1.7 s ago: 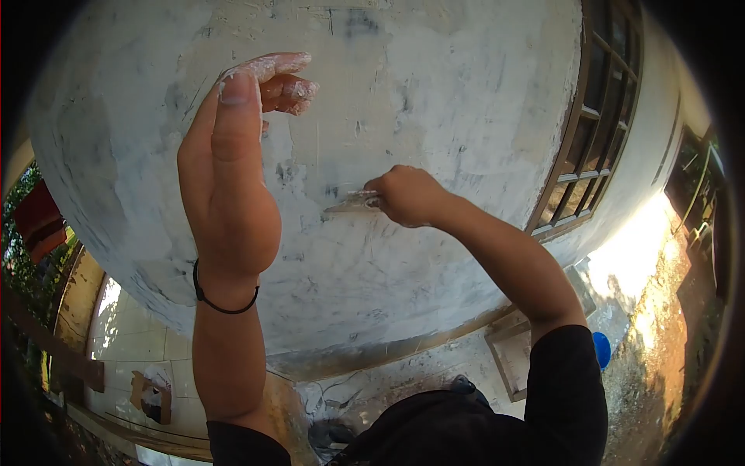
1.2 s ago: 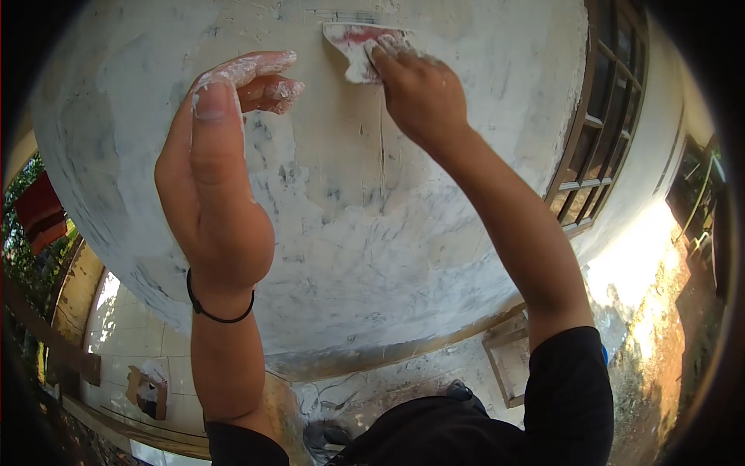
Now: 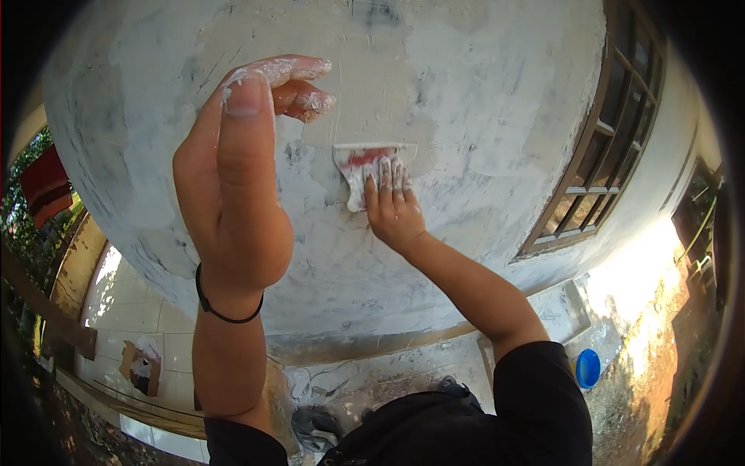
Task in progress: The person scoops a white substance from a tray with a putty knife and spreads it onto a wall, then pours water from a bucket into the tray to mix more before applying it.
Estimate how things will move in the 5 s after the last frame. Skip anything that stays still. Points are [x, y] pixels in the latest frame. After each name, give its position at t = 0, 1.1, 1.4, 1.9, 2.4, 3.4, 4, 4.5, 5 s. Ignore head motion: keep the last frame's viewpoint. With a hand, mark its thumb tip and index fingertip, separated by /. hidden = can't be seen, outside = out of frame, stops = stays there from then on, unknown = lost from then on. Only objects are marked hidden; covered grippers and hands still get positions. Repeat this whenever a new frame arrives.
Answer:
plaster-covered putty knife: [371, 170] [365, 71] [367, 244] [412, 104] [381, 256] [410, 174] [398, 241] [392, 50] [368, 292]
left hand: [237, 82]/[310, 72] [228, 72]/[300, 65] [271, 116]/[321, 104] [282, 113]/[328, 114] [312, 146]/[345, 137] [320, 141]/[350, 135] [290, 145]/[328, 141] [271, 87]/[325, 83] [268, 133]/[314, 133]
right hand: [374, 198]/[374, 175] [378, 103]/[371, 69] [371, 269]/[368, 248] [446, 132]/[432, 107] [388, 276]/[383, 254] [410, 204]/[408, 186] [420, 246]/[405, 238] [410, 86]/[398, 61] [374, 304]/[369, 296]

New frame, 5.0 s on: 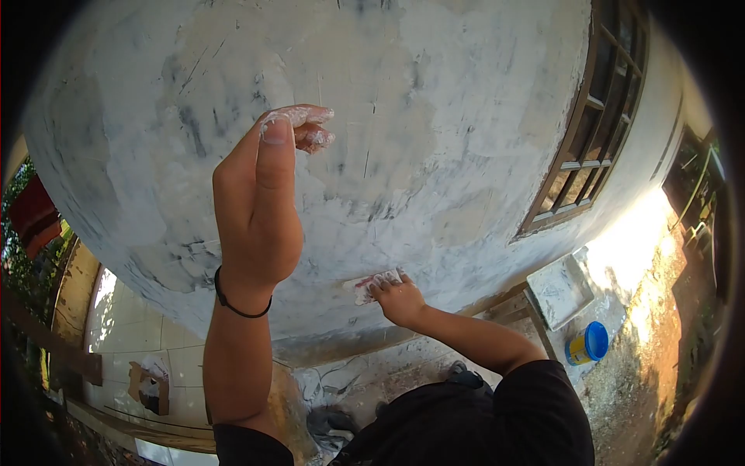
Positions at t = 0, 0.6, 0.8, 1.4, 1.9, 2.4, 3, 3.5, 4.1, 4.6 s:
plaster-covered putty knife: [375, 285] [364, 99] [362, 234] [385, 62] [355, 215] [390, 163] [365, 272] [364, 101] [356, 243] [381, 157]
left hand: [275, 117]/[322, 118] [230, 116]/[297, 103] [255, 137]/[310, 126] [227, 129]/[288, 114] [270, 119]/[320, 111] [244, 112]/[302, 99] [239, 138]/[292, 123] [222, 122]/[282, 110] [274, 124]/[328, 117] [239, 123]/[303, 110]
right hand: [382, 297]/[376, 290] [379, 133]/[366, 107] [369, 258]/[363, 239] [413, 74]/[406, 58] [360, 244]/[354, 223] [417, 164]/[404, 159] [376, 283]/[369, 266] [408, 89]/[397, 84] [374, 272]/[365, 254] [425, 149]/[416, 150]

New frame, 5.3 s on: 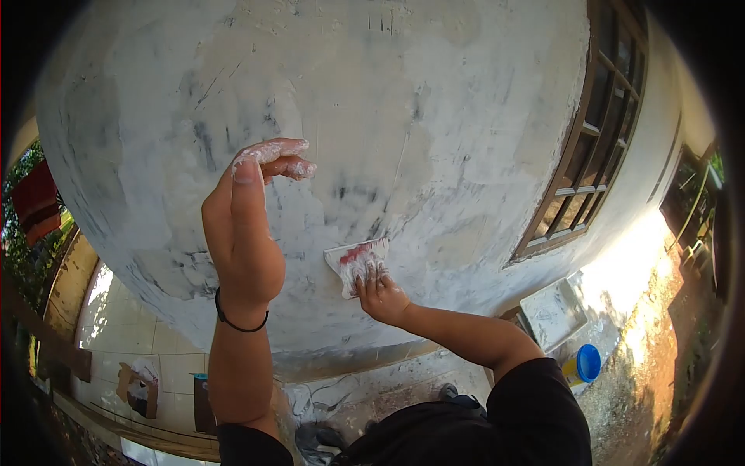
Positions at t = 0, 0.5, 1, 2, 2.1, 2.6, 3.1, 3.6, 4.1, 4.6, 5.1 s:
plaster-covered putty knife: [357, 263] [388, 207] [396, 277] [577, 321] [578, 317] [556, 323] [546, 323] [548, 324] stops
left hand: [240, 161]/[293, 148] [250, 194]/[296, 175] [316, 240]/[344, 208] [559, 300]/[559, 306] [556, 304]/[556, 308] [536, 302]/[538, 306] [536, 304]/[537, 308] [536, 303]/[537, 308] [536, 308]/[537, 312] stops
right hand: [367, 294]/[362, 276] [423, 230]/[412, 215] [402, 303]/[396, 287] [581, 322]/[578, 324] [580, 320]/[579, 322] [554, 328]/[555, 324] [552, 330]/[551, 327] [555, 330]/[554, 326] stops

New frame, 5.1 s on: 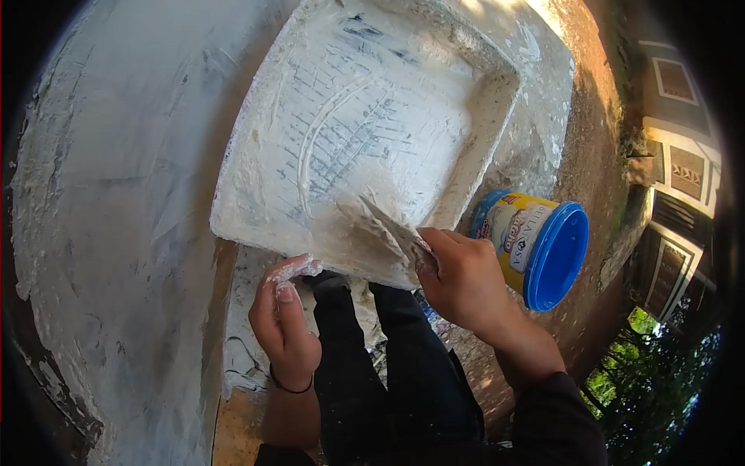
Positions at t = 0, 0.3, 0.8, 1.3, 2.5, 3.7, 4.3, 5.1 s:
plaster-covered putty knife: [396, 231] [379, 229] [384, 218] [382, 229] [342, 242] [362, 255] [360, 262] [372, 241]
left hand: [281, 283]/[299, 258] [284, 281]/[302, 258] [276, 286]/[298, 261] [291, 287]/[309, 263] [259, 321]/[262, 295] [250, 308]/[252, 279] [242, 329]/[247, 301] [254, 324]/[260, 295]
right hand: [420, 259]/[418, 243] [401, 274]/[400, 256] [410, 267]/[408, 254] [409, 274]/[408, 255] [376, 264]/[364, 242] [392, 276]/[386, 258] [396, 271]/[392, 259] [405, 255]/[401, 245]

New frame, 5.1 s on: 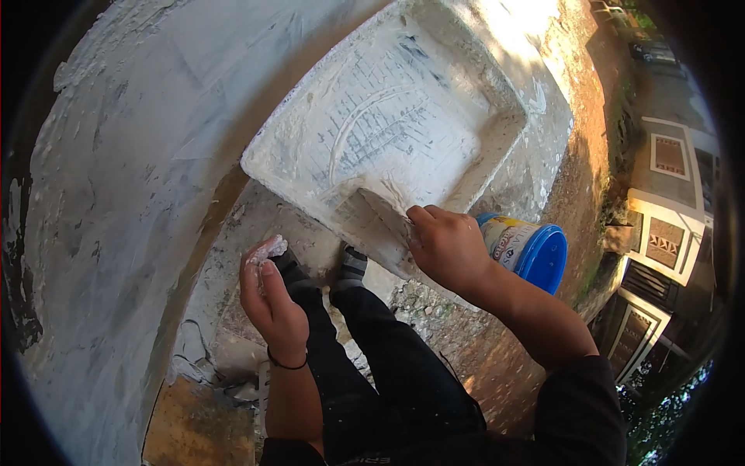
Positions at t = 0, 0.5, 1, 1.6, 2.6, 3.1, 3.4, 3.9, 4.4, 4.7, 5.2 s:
plaster-covered putty knife: [388, 217] [377, 219] [361, 236] [410, 224] [403, 258] stops
blue bucket with yellow label: [525, 253] [525, 253] [525, 253] [525, 253] [506, 275] [507, 272] [499, 272] [498, 270] [495, 268] [492, 267] [508, 265]
left hand: [261, 264]/[272, 239] [270, 249]/[280, 228] [279, 241]/[288, 215] [400, 220]/[408, 184] [414, 259]/[426, 234] [409, 269]/[421, 244] stops
right hand: [418, 232]/[416, 222] [394, 261]/[393, 244] [389, 269]/[383, 251] [429, 255]/[445, 212] [554, 274]/[554, 268] [562, 277]/[557, 267] [550, 282]/[555, 269] [545, 282]/[553, 266] [542, 281]/[549, 273] [540, 280]/[547, 276] [554, 266]/[557, 266]

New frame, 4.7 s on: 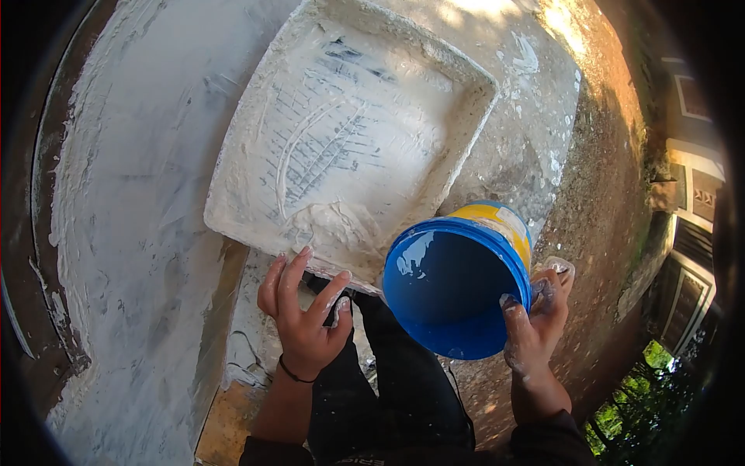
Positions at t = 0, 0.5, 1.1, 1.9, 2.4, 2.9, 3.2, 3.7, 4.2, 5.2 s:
plaster-covered putty knife: [345, 285] [345, 285] [345, 285] [324, 260] [331, 232] [333, 244] [343, 227] [349, 235] [326, 235] [330, 239]
blue bucket with yellow label: [458, 282] [487, 274] [514, 259] stops
left hand: [339, 302]/[344, 277] [337, 300]/[345, 276] [329, 295]/[336, 278] [255, 285]/[258, 258] [235, 262]/[237, 238] [260, 268]/[255, 247] [267, 291]/[257, 266] [298, 312]/[283, 282] [302, 304]/[283, 276] [288, 305]/[267, 278]
right hand: [506, 302]/[524, 292] [542, 274]/[548, 273] [576, 243]/[577, 239] [353, 297]/[346, 276] [342, 278]/[341, 257] [346, 293]/[344, 268] [356, 268]/[361, 255] [364, 261]/[372, 255] [338, 282]/[341, 275] [347, 287]/[348, 278]

